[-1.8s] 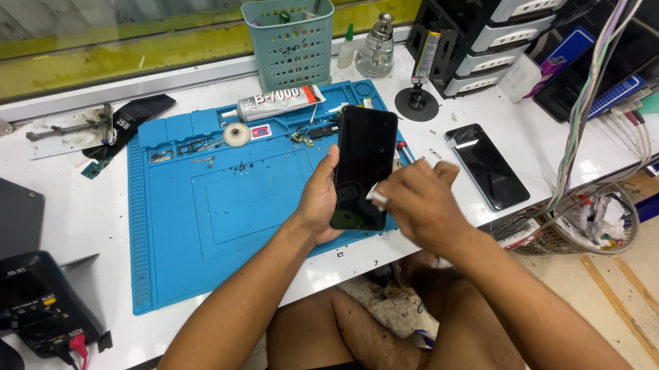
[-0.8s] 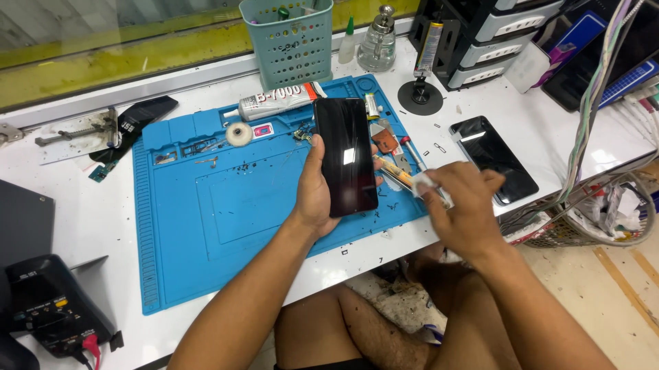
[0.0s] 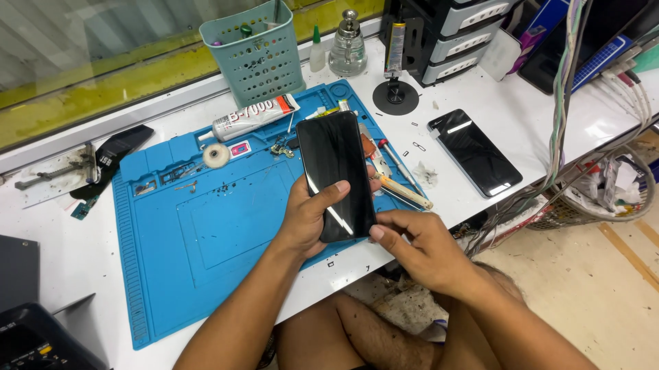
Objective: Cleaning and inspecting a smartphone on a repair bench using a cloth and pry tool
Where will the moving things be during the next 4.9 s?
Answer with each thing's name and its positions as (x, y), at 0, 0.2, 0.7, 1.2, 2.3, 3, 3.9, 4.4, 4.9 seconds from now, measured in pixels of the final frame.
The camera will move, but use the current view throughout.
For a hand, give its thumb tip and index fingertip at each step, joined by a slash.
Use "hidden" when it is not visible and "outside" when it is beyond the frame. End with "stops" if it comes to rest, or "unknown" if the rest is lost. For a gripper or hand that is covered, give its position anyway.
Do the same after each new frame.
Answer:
large black tablet: (579, 43) (579, 43) (579, 43) (579, 43) (584, 36) (590, 35) (600, 43) (606, 47) (607, 50)
left hand: (354, 183)/(358, 164) (361, 181)/(361, 167) (360, 177)/(353, 174) (349, 180)/(342, 167) (353, 179)/(348, 166) stops
right hand: (379, 229)/(366, 229) (379, 214)/(369, 223) (450, 200)/(440, 199) outside outside/(655, 1) outside unknown

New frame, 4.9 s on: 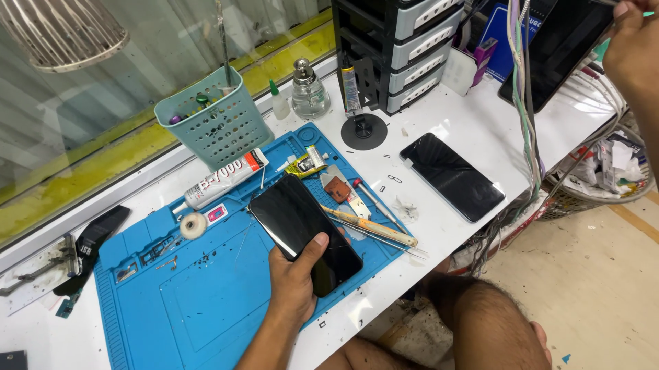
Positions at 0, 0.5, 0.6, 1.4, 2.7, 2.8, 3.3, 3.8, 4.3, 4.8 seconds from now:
large black tablet: (560, 51) (558, 53) (557, 53) (555, 54) (520, 67) (504, 70) (393, 137) stops
right hand: outside/(623, 2) (631, 9)/outside (631, 10)/outside (635, 11)/outside outside/(613, 15) outside (480, 41)/(480, 43) (486, 39)/(494, 38) (496, 49)/(510, 43) (495, 45)/(511, 41)

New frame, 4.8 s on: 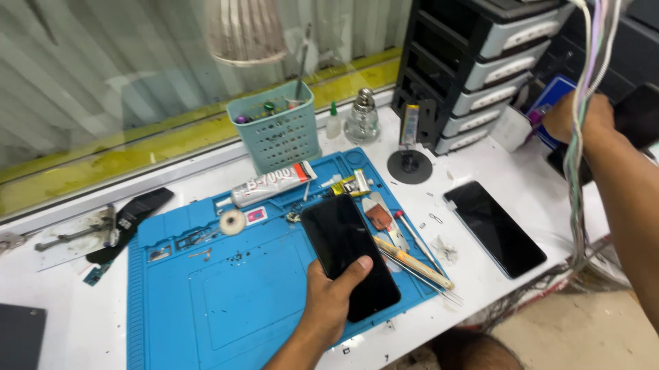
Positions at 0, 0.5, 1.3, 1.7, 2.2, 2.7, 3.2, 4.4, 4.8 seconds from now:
black smartphone: (350, 257) (342, 243) (342, 242) (347, 248) (334, 246) (226, 209) (224, 216) (385, 273) (415, 306)
left hand: (369, 258)/(366, 249) (362, 252)/(357, 244) (358, 256)/(357, 241) (360, 261)/(363, 250) (343, 258)/(352, 247) (224, 223)/(244, 220) (222, 232)/(247, 230) (388, 302)/(380, 286) (410, 342)/(391, 322)
right hand: (550, 113)/(565, 112) (560, 146)/(545, 150) (395, 286)/(375, 227) (392, 301)/(373, 228) (411, 275)/(395, 214) (383, 237)/(400, 186) (416, 211)/(449, 181) (435, 205)/(443, 193) (418, 207)/(447, 178)

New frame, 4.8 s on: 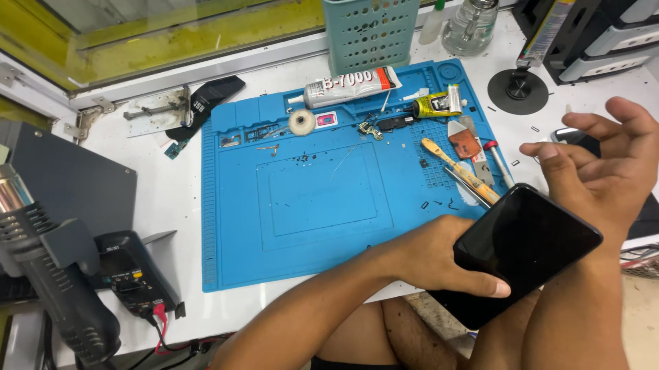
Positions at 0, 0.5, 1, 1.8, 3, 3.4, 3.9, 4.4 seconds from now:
black smartphone: (515, 255) (529, 282) (533, 307) (378, 135) (276, 113) (270, 114) (266, 115) (284, 112)
wooden-handled brush: (463, 173) (463, 173) (463, 173) (485, 180) (481, 176) (480, 177) (482, 175) (471, 180)
left hand: (502, 289)/(476, 264) (504, 314)/(485, 289) (501, 332)/(477, 304) (394, 140)/(383, 127) (284, 107)/(279, 94) (278, 106)/(275, 93) (273, 107)/(266, 94) (302, 99)/(289, 99)
right hand: (548, 142)/(611, 109) (564, 136)/(627, 105) (593, 138)/outside (514, 218)/(521, 162) (492, 213)/(507, 170) (492, 208)/(512, 166) (486, 197)/(507, 154) (372, 140)/(358, 92)

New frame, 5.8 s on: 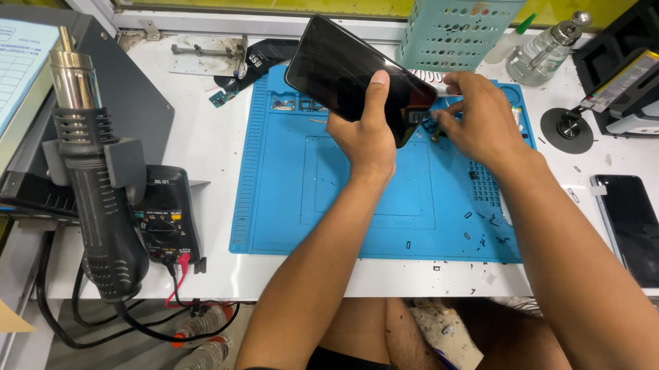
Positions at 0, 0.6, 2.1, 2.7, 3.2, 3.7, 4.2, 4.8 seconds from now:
black smartphone: (360, 82) (361, 82) (522, 189) (521, 189) (510, 178) (522, 182) (528, 182) (524, 186)
black SIM tray: hidden hidden (558, 258) (564, 257) (547, 242) (546, 247) (536, 253) hidden
left hand: (385, 74)/(363, 68) (390, 73)/(365, 70) (537, 199)/(531, 194) (536, 202)/(528, 195) (527, 192)/(520, 183) (539, 203)/(527, 192) (545, 208)/(537, 199) (545, 216)/(531, 203)
right hand: (443, 117)/(446, 81) (426, 118)/(431, 79) (586, 267)/outside (578, 264)/outside (589, 267)/outside (566, 258)/(565, 203) (545, 255)/(546, 204) (555, 266)/(550, 216)

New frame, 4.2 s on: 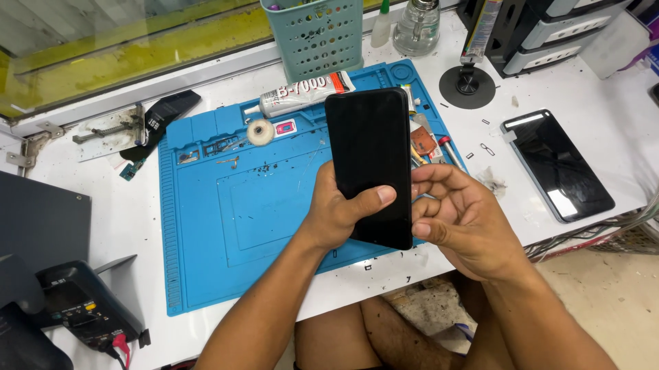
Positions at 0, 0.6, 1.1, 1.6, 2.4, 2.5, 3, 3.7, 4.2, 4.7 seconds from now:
black smartphone: (371, 168) (369, 173) (369, 158) (383, 169) (253, 119) (250, 121) (254, 121) (259, 122) (261, 125) (330, 143)
left hand: (389, 189)/(389, 179) (391, 196)/(387, 184) (399, 174)/(380, 166) (404, 184)/(378, 181) (277, 114)/(266, 115) (273, 113)/(262, 113) (283, 116)/(270, 122) (285, 119)/(272, 129) (286, 118)/(274, 127) (343, 157)/(350, 135)
right hand: (416, 229)/(415, 177) (420, 239)/(414, 190) (417, 203)/(432, 176) (423, 212)/(429, 183) (381, 121)/(377, 90) (361, 113)/(356, 83) (429, 117)/(436, 79) (400, 127)/(391, 84) (403, 127)/(397, 82) (417, 194)/(430, 139)

